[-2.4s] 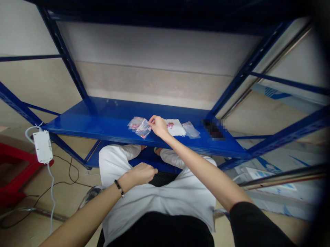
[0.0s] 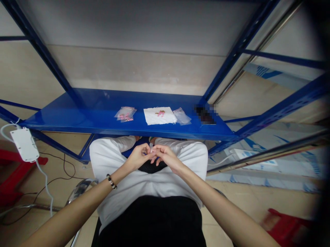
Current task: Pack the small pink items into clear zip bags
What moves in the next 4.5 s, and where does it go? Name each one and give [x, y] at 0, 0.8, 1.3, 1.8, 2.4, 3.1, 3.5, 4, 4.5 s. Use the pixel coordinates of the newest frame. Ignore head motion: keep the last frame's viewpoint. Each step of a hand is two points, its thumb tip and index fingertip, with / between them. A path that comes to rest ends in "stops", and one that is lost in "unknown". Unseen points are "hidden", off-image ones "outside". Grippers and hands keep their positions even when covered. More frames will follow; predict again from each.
small clear zip bag: [152, 150] [153, 152] [152, 151] [152, 152] [152, 151] [153, 147] [153, 146] [151, 143] [152, 143]
bunch of small pink items: hidden hidden hidden hidden hidden hidden hidden [154, 146] [146, 145]
left hand: [157, 153]/[150, 155] [154, 152]/[153, 155] [153, 152]/[152, 154] [154, 152]/[152, 156] [149, 155]/[151, 157] [148, 151]/[149, 153] [148, 152]/[149, 154] [145, 141]/[144, 137] [148, 141]/[148, 143]
right hand: [151, 151]/[151, 154] [151, 149]/[152, 152] [151, 149]/[152, 151] [154, 156]/[152, 154] [154, 156]/[154, 155] [157, 150]/[158, 150] [159, 149]/[156, 145] [156, 143]/[154, 143] [157, 147]/[157, 140]

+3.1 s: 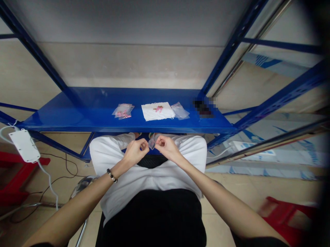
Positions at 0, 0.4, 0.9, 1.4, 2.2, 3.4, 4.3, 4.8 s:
small clear zip bag: [152, 143] [152, 142] [150, 138] [150, 138] [154, 141] [149, 150] [152, 147] [153, 143]
bunch of small pink items: hidden hidden [153, 142] [145, 141] hidden [151, 155] [152, 154] hidden
left hand: [147, 147]/[148, 148] [147, 148]/[148, 149] [144, 137]/[143, 133] [146, 137]/[147, 139] [150, 141]/[150, 142] [147, 148]/[149, 144] [147, 145]/[149, 140] [147, 141]/[147, 138]
right hand: [156, 145]/[157, 146] [158, 144]/[155, 140] [155, 139]/[153, 138] [155, 142]/[155, 135] [169, 131]/[156, 130] [157, 146]/[149, 145] [158, 148]/[153, 145] [157, 146]/[157, 152]

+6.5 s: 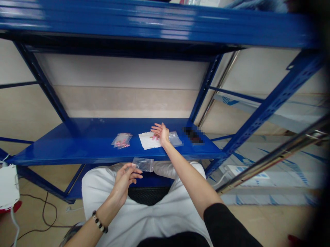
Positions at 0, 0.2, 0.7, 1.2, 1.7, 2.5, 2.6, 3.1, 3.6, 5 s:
small clear zip bag: [143, 165] [142, 164] [139, 157] [159, 151] [175, 138] [173, 136] stops
small clear zip bag: hidden hidden hidden hidden [122, 139] [119, 139] [116, 139] [112, 134] [148, 168] [154, 171]
left hand: [136, 164]/[134, 166] [135, 164]/[133, 166] [135, 163]/[133, 163] [154, 180]/[149, 176] [151, 189]/[151, 175] [143, 181]/[146, 182] [144, 184]/[146, 185] [141, 176]/[146, 174] [149, 174]/[149, 168] [143, 170]/[140, 162]
right hand: [163, 123]/[155, 124] [163, 122]/[155, 122] [159, 122]/[154, 122] [165, 148]/[162, 140] [175, 134]/[171, 135] [123, 141]/[122, 133] [116, 143]/[117, 136] [117, 135]/[113, 135] [155, 170]/[151, 168] [154, 171]/[153, 172]

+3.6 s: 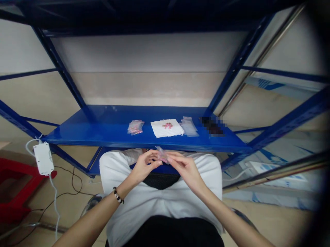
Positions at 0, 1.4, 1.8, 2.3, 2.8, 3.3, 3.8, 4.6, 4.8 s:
small clear zip bag: [162, 155] [168, 158] [166, 166] [164, 167] [163, 171] [159, 161] [169, 162] [163, 161] [163, 159]
bunch of small pink items: [164, 158] [166, 163] hidden hidden hidden hidden hidden [155, 163] [154, 161]
left hand: [163, 161]/[163, 156] [156, 157]/[154, 149] [169, 168]/[167, 168] [166, 167]/[166, 175] [160, 172]/[159, 177] [158, 168]/[157, 174] [159, 163]/[160, 163] [157, 156]/[157, 157] [156, 154]/[156, 155]
right hand: [170, 157]/[165, 155] [168, 158]/[167, 159] [164, 166]/[164, 166] [163, 165]/[163, 170] [166, 172]/[166, 174] [164, 167]/[165, 163] [169, 164]/[168, 155] [169, 160]/[169, 149] [178, 151]/[167, 151]

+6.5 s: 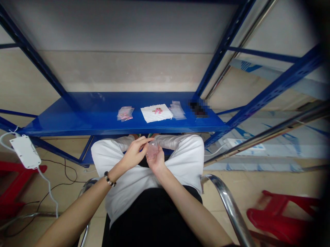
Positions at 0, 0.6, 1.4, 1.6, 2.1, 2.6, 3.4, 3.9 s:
small clear zip bag: [152, 150] [154, 143] [148, 135] [148, 136] [149, 136] [146, 134] [147, 127] [180, 110]
bunch of small pink items: [153, 157] [156, 157] [161, 107] [159, 109] [158, 110] [158, 110] hidden hidden
left hand: [149, 144]/[156, 138] [146, 137]/[148, 134] [142, 135]/[143, 132] [141, 134]/[143, 131] [141, 134]/[142, 131] [140, 134]/[141, 130] [137, 131]/[127, 122] [138, 136]/[134, 131]
right hand: [156, 145]/[153, 141] [155, 143]/[158, 149] [163, 98]/[163, 99] [153, 98]/[154, 103] [148, 107]/[149, 108] [150, 104]/[152, 107] [157, 124]/[155, 112] [181, 104]/[179, 102]

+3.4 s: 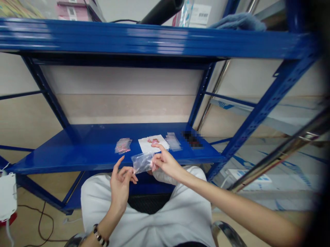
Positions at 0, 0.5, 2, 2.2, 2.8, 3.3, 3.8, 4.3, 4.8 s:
small clear zip bag: [143, 163] [174, 141] stops
small clear zip bag: [123, 145] [123, 145] [127, 138] [139, 167] [150, 179] [155, 177] [152, 186] [152, 185] [149, 181]
left hand: [133, 168]/[124, 157] [134, 172]/[130, 165] [129, 163]/[137, 166] [132, 165]/[144, 165] [147, 173]/[146, 178] [148, 177]/[146, 179] [155, 184]/[151, 188] [153, 184]/[153, 190] [144, 182]/[144, 188]
right hand: [152, 159]/[151, 146] [175, 136]/[173, 134] [130, 138]/[132, 138] [146, 160]/[147, 157] [157, 168]/[156, 172] [155, 174]/[155, 175] [150, 184]/[150, 184] [150, 179]/[151, 186] [154, 182]/[155, 183]

